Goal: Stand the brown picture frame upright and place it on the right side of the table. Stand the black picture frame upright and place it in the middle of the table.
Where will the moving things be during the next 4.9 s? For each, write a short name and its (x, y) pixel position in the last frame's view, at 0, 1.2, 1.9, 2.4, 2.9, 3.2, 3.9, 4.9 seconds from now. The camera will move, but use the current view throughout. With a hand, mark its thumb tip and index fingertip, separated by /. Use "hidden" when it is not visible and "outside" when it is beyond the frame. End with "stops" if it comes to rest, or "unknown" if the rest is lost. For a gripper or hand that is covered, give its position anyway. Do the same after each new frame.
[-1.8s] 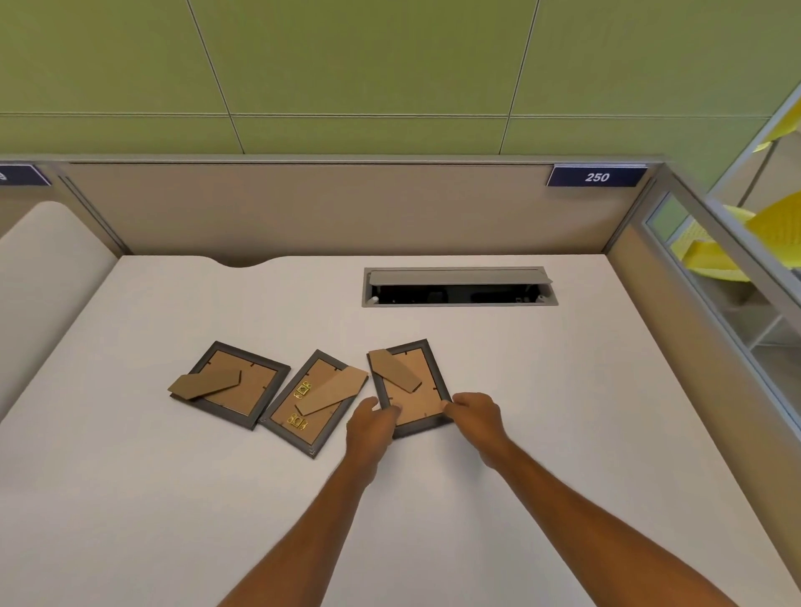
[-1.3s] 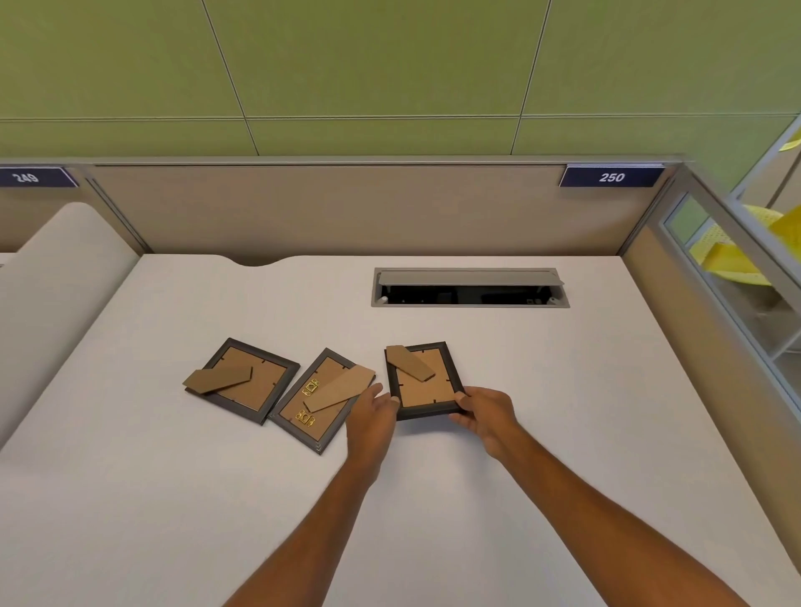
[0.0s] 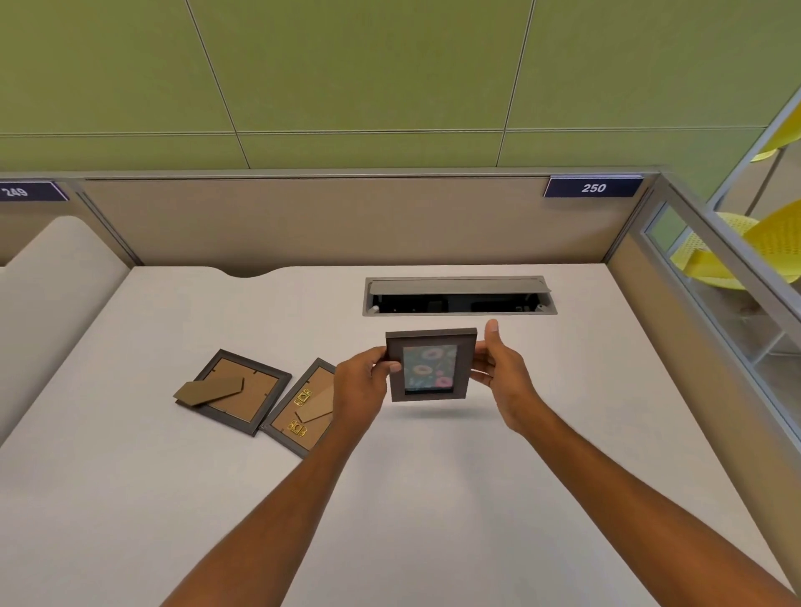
brown frame with donut picture: (431, 365) (486, 363) (509, 326) stops
left hand: (389, 362)/(393, 365) (447, 344)/(451, 340) (471, 317)/(479, 311) (471, 317)/(476, 307) (468, 331)/(468, 319) (446, 355)/(447, 343) (359, 376)/(367, 400) (281, 406)/(290, 404)
right hand: (493, 328)/(464, 350) (535, 339)/(499, 349) (554, 311)/(524, 316) (550, 315)/(521, 319) (557, 316)/(526, 332) (575, 345)/(549, 359) (435, 400)/(426, 413) (338, 433)/(336, 434)

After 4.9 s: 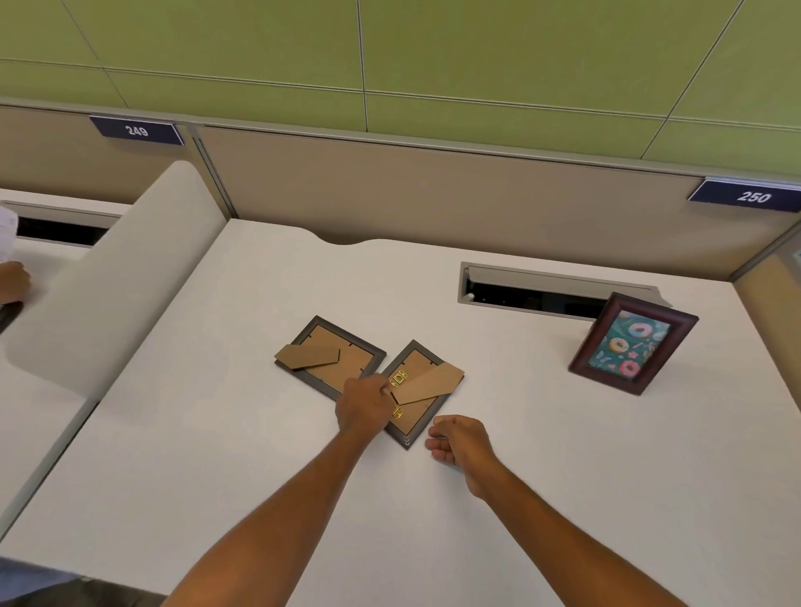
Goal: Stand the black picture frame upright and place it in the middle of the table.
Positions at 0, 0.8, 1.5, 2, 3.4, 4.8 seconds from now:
black frame with flower picture: (413, 392) (425, 402) (444, 397) (465, 383) (506, 386) (516, 329)
left hand: (381, 387)/(387, 386) (386, 400)/(388, 384) (402, 390)/(421, 392) (431, 377)/(435, 381) (470, 355)/(482, 370) (481, 320)/(496, 321)
right hand: (437, 424)/(433, 424) (456, 427)/(451, 428) (487, 426)/(492, 398) (508, 406)/(496, 378) (547, 364)/(541, 365) (569, 288)/(544, 302)

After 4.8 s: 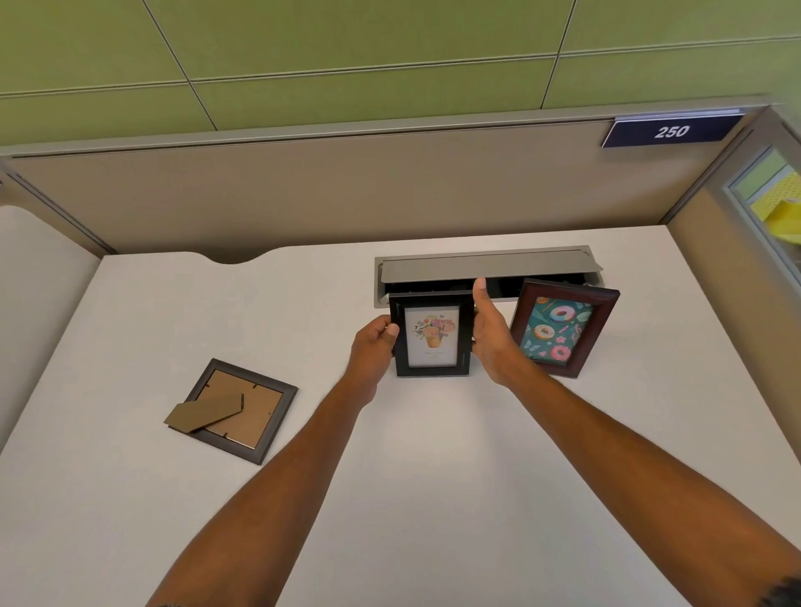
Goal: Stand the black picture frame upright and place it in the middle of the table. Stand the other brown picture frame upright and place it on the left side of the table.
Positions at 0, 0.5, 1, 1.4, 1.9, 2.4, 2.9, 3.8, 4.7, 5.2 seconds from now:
brown frame with birthday picture: (235, 409) (235, 409) (235, 409) (235, 409) (235, 409) (235, 409) (234, 411) (219, 414) (252, 419) (296, 415)
left hand: (391, 332)/(407, 330) (388, 330)/(403, 331) (357, 368)/(366, 362) (328, 406)/(344, 400) (243, 450)/(256, 441) (220, 469)/(224, 458) (232, 474)/(241, 469) (187, 478)/(188, 470) (184, 457)/(203, 450) (223, 433)/(230, 427)
right hand: (476, 282)/(459, 295) (474, 280)/(448, 295) (461, 361)/(464, 359) (422, 397)/(420, 401) (333, 396)/(336, 404) (263, 396)/(281, 378) (277, 400)/(279, 375) (269, 391)/(258, 390) (290, 416)/(270, 406) (320, 383)/(309, 371)

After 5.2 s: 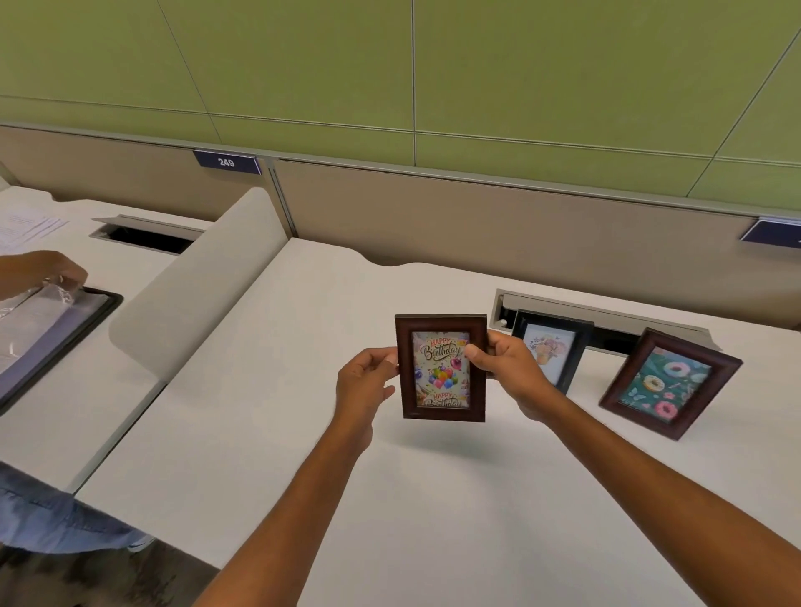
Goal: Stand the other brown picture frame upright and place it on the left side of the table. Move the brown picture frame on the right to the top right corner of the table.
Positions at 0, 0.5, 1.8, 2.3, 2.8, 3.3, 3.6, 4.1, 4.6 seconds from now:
brown frame with birthday picture: (441, 368) (464, 376) (449, 359) (437, 337) stops
left hand: (393, 359)/(398, 357) (419, 363)/(423, 356) (411, 341)/(422, 338) (403, 331)/(411, 324) (403, 330)/(410, 322) (400, 330)/(406, 326) (381, 334)/(387, 342) (419, 381)/(428, 386) (490, 391)/(505, 398)
right hand: (468, 347)/(461, 337) (490, 345)/(484, 344) (478, 320)/(454, 334) (484, 293)/(443, 311) (477, 292)/(439, 310) (476, 296)/(444, 311) (480, 324)/(464, 327) (502, 367)/(492, 372) (649, 408)/(626, 410)

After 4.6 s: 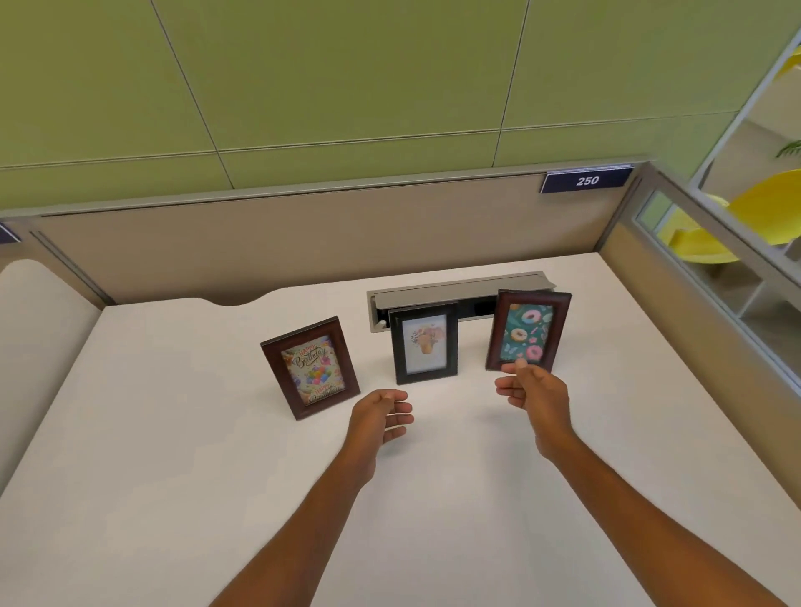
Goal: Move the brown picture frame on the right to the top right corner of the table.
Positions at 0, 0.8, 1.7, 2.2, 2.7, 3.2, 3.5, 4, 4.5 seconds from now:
brown frame with donut picture: (527, 332) (524, 334) (547, 327) (594, 282) (588, 263) stops
left hand: (388, 402)/(404, 403) (510, 340)/(489, 324) (546, 331)/(533, 306) (589, 287)/(584, 263) (583, 258)/(582, 240) (583, 256)/(578, 239) (582, 258)/(564, 243) (579, 306)/(579, 300) (531, 351)/(544, 346)
right hand: (521, 362)/(505, 371) (574, 302)/(544, 324) (614, 288)/(571, 305) (663, 243)/(620, 256) (653, 226)/(618, 237) (655, 225)/(617, 239) (663, 232)/(636, 246) (631, 280)/(613, 293) (564, 326)/(555, 330)

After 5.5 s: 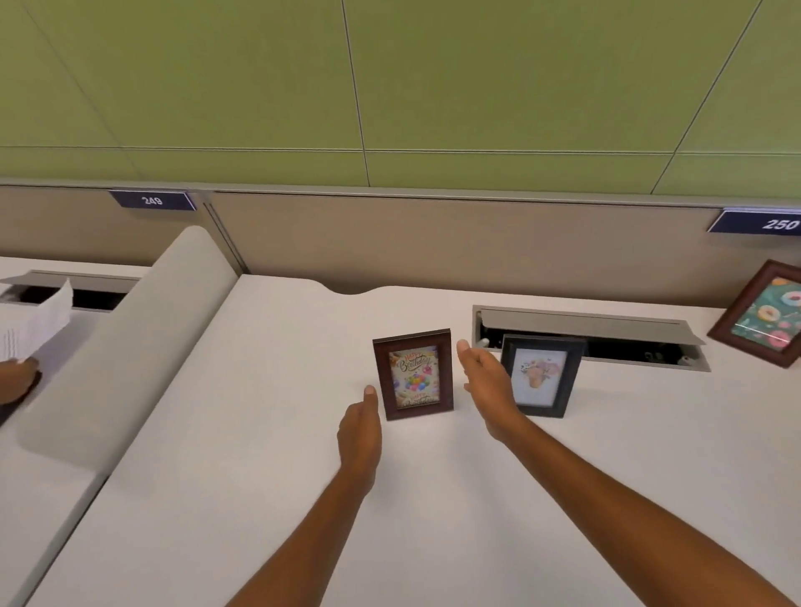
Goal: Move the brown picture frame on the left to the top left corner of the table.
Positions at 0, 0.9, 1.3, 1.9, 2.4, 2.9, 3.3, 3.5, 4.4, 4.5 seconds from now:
brown frame with birthday picture: (414, 374) (402, 373) (365, 359) (293, 307) (254, 279) (240, 272) (237, 272) (236, 272) (220, 268) (220, 268)
left hand: (367, 386)/(379, 408) (355, 348)/(387, 356) (317, 338)/(349, 342) (259, 318)/(269, 311) (223, 290)/(228, 284) (213, 284)/(216, 280) (212, 285)/(214, 282) (213, 287)/(214, 284) (276, 344)/(283, 342) (299, 352)/(305, 352)
right hand: (461, 342)/(454, 359) (442, 326)/(413, 349) (397, 316)/(380, 337) (315, 258)/(305, 286) (276, 235)/(265, 262) (259, 233)/(248, 256) (258, 236)/(247, 259) (258, 237)/(248, 260) (304, 305)/(306, 318) (318, 314)/(320, 323)

